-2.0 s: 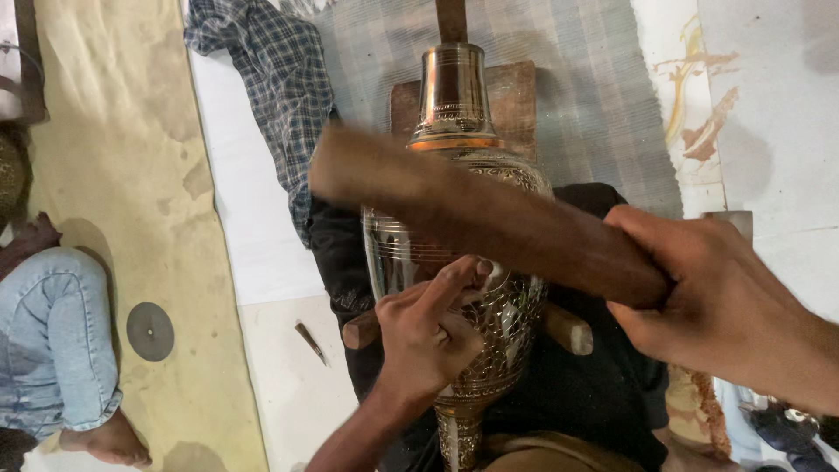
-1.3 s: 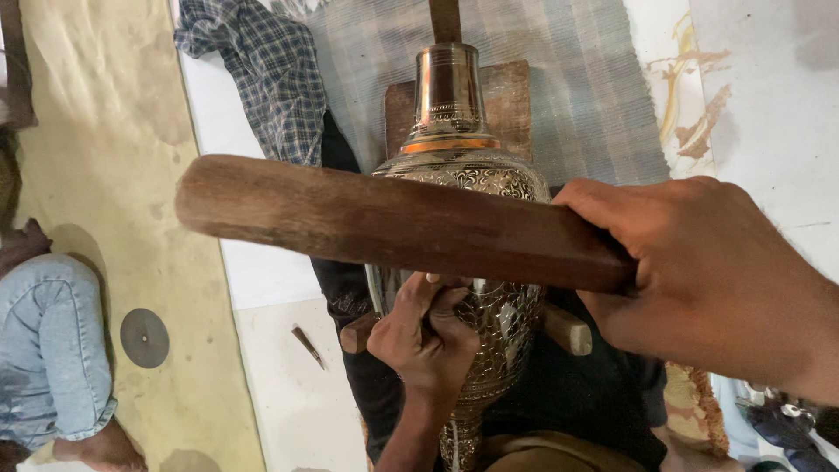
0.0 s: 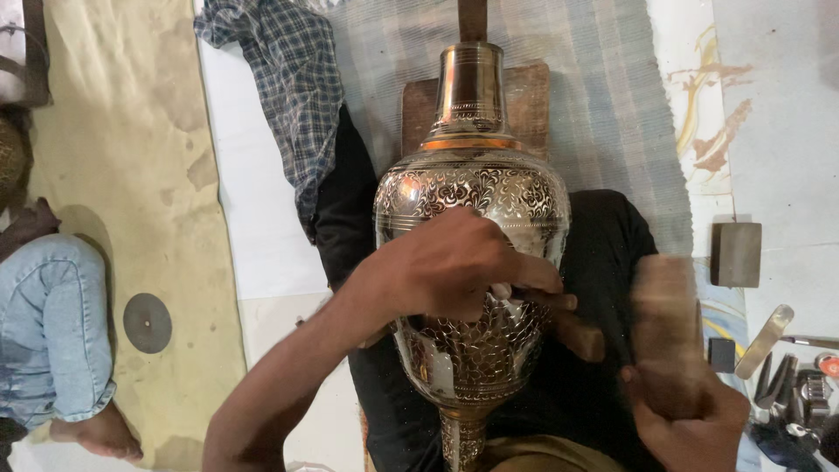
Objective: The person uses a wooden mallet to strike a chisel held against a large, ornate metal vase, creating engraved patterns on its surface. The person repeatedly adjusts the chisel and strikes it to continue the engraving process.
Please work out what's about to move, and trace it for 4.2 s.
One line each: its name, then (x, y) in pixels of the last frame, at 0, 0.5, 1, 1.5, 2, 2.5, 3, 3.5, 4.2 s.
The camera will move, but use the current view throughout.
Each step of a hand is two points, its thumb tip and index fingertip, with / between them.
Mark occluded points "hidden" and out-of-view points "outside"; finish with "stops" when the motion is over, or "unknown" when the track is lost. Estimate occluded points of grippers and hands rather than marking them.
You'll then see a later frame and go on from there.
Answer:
wooden mallet stick: (666, 338) (525, 238) (447, 256) (374, 241) (442, 244) (653, 252) (735, 262) (533, 175) (416, 249)
small engraving chisel: (537, 296) (471, 271) hidden hidden hidden (510, 260) (523, 281) (479, 256) (461, 284)
left hand: (482, 264)/(554, 280) (460, 285)/(480, 252) (449, 287)/(456, 265) (437, 299)/(419, 262) (449, 272)/(467, 258) (453, 272)/(521, 238) (496, 279)/(556, 278) (457, 279)/(476, 235) (454, 288)/(450, 258)
right hand: (632, 384)/(650, 366) (651, 310)/(649, 257) (627, 295)/(613, 260) (588, 302)/(564, 228) (622, 278)/(611, 236) (626, 348)/(641, 323) (635, 341)/(649, 322) (639, 281)/(634, 231) (597, 276)/(578, 226)

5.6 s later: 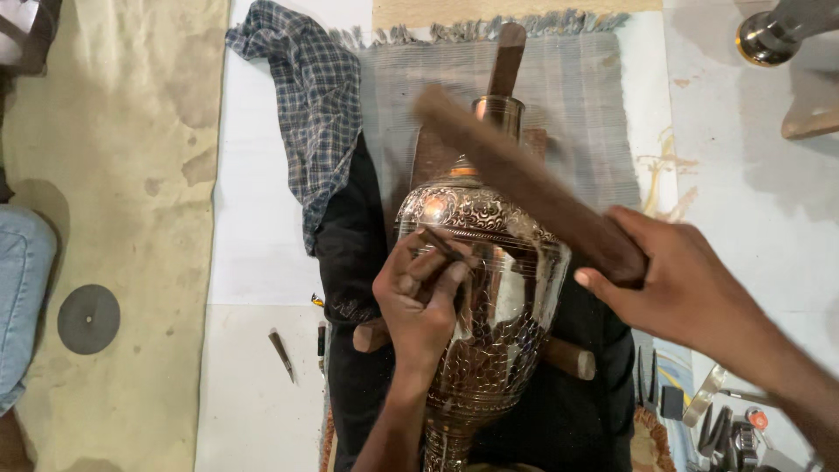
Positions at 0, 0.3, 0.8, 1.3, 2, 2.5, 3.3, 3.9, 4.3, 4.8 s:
wooden mallet stick: (531, 186) (667, 306) (720, 364) (626, 272) (452, 246) (430, 267) (448, 259) (653, 264) (736, 305) (607, 231)
small engraving chisel: (446, 249) (507, 258) (548, 287) (537, 272) hidden hidden hidden (512, 254) (540, 270) (508, 250)
left hand: (460, 262)/(446, 234) (487, 267)/(513, 244) (524, 288)/(574, 283) (503, 277)/(554, 265) (463, 288)/(472, 250) (481, 300)/(464, 261) (476, 285)/(465, 260) (482, 267)/(514, 257) (501, 278)/(555, 261) (484, 266)/(513, 234)
right hand: (588, 288)/(596, 255) (600, 403)/(621, 377) (627, 418)/(658, 400) (651, 359)/(664, 323) (611, 279)/(601, 233) (586, 286)/(579, 248) (563, 269)/(550, 222) (633, 363)/(664, 299) (663, 391)/(705, 330) (675, 321)/(649, 223)

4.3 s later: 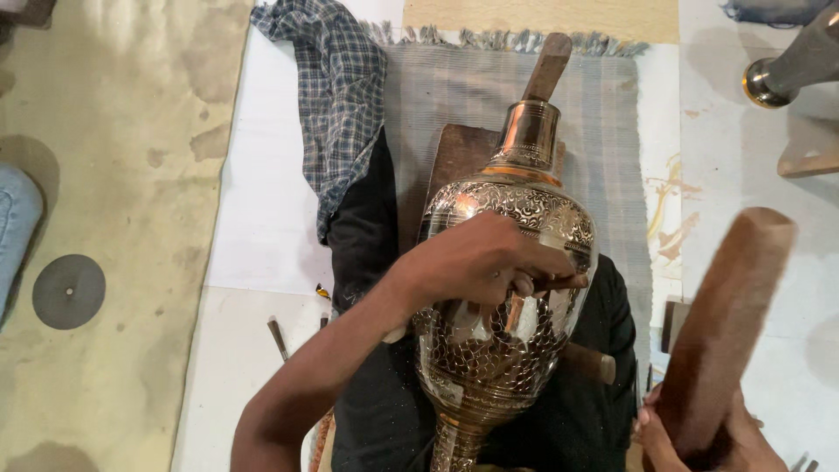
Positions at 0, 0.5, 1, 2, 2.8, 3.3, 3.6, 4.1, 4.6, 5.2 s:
wooden mallet stick: (721, 334) (619, 251) (547, 235) (645, 348) (682, 437) (664, 383) (618, 320) (570, 255) (570, 219) (651, 291)
small engraving chisel: (553, 282) (527, 258) (481, 268) (566, 296) (571, 349) (558, 320) (538, 288) (500, 268) (478, 249) (538, 277)
left hand: (513, 286)/(570, 274) (500, 271)/(534, 242) (481, 270)/(489, 257) (535, 296)/(586, 288) (541, 323)/(553, 349) (524, 308)/(566, 318) (504, 286)/(547, 283) (485, 269)/(516, 248) (476, 267)/(492, 240) (501, 277)/(548, 272)
right hand: (648, 411)/(690, 355) (675, 342)/(661, 247) (684, 270)/(588, 204) (633, 427)/(682, 380) (619, 453)/(648, 419) (605, 445)/(648, 396) (626, 408)/(663, 342) (657, 327)/(633, 226) (656, 309)/(615, 217) (639, 368)/(678, 307)

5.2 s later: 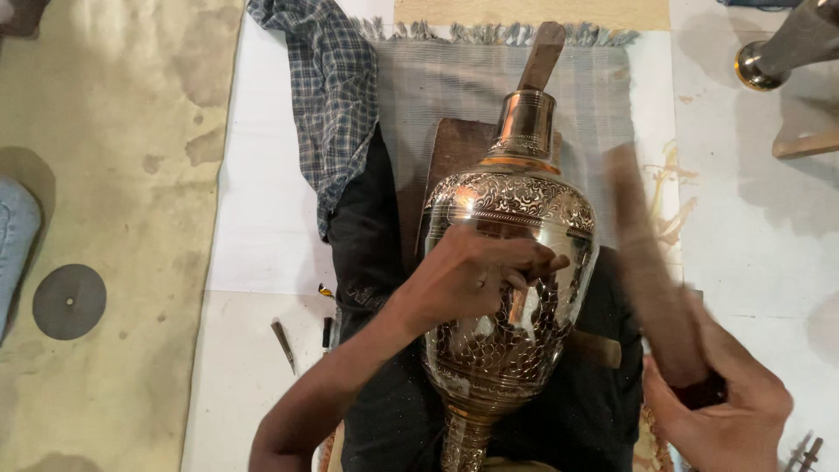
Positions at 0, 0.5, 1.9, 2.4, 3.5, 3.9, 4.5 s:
wooden mallet stick: (655, 275) (714, 359) (517, 224) (539, 223) (620, 319) (574, 281) (487, 215)
small engraving chisel: (540, 267) (565, 308) (469, 268) (492, 263) (523, 291) (497, 280) (449, 268)
left hand: (503, 269)/(550, 261) (526, 299)/(584, 300) (460, 276)/(463, 251) (477, 265)/(505, 250) (507, 293)/(546, 285) (479, 298)/(511, 266) (445, 283)/(456, 259)
right hand: (647, 354)/(683, 290) (625, 406)/(665, 363) (612, 286)/(542, 184) (591, 309)/(579, 221) (627, 372)/(639, 317) (621, 339)/(618, 261) (611, 273)/(512, 195)

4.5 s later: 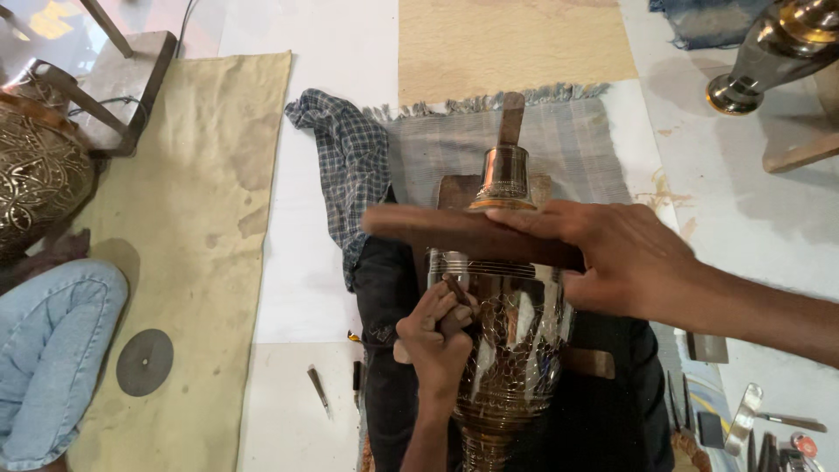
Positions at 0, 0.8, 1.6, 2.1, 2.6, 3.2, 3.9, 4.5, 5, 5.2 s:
wooden mallet stick: (478, 239) (536, 248) (618, 365) (496, 276) (467, 254) (508, 242) (623, 357) (482, 279) (544, 279) (603, 303)
small engraving chisel: (458, 292) (484, 289) (527, 331) (472, 309) (467, 295) (474, 310) (494, 327) (456, 316) (447, 298) (463, 290)
left hand: (455, 306)/(462, 284) (471, 301)/(496, 280) (491, 330)/(533, 325) (462, 316)/(469, 290) (459, 301)/(470, 301) (462, 316)/(480, 299) (475, 339)/(499, 317) (455, 310)/(464, 306) (452, 305)/(454, 288) (477, 306)/(469, 284)
right hand: (592, 277)/(498, 220) (603, 316)/(573, 241) (642, 438)/(641, 402) (582, 311)/(509, 230) (541, 299)/(486, 224) (554, 326)/(519, 246) (624, 413)/(643, 341) (609, 318)/(524, 262) (585, 351)/(576, 277) (588, 384)/(609, 320)

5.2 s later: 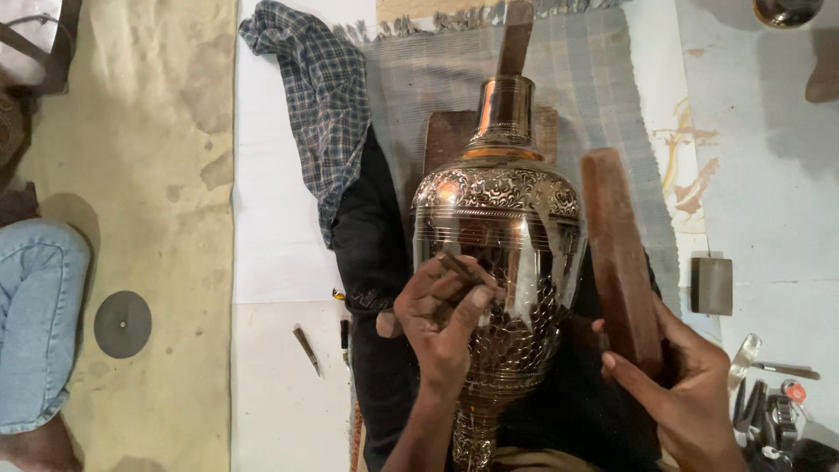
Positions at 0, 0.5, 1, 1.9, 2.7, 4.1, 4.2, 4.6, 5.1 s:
wooden mallet stick: (623, 269) (578, 267) (547, 227) (664, 253) (635, 304) (607, 285) (615, 283) (623, 286) (616, 293)
small engraving chisel: (465, 271) (517, 270) (520, 270) (492, 259) (406, 179) hidden hidden hidden hidden
left hand: (482, 289)/(473, 265) (510, 270)/(509, 251) (511, 268)/(520, 245) (484, 259)/(500, 258) (409, 171)/(427, 177) (498, 415)/(498, 419) (510, 409)/(504, 418) (521, 398)/(514, 408) (522, 408)/(513, 412)
right hand: (603, 356)/(628, 286) (607, 342)/(625, 275) (692, 306)/(620, 231) (676, 331)/(703, 261) (611, 323)/(602, 325) (587, 297)/(582, 299) (591, 298)/(585, 304) (612, 299)/(599, 304) (599, 312)/(585, 316)

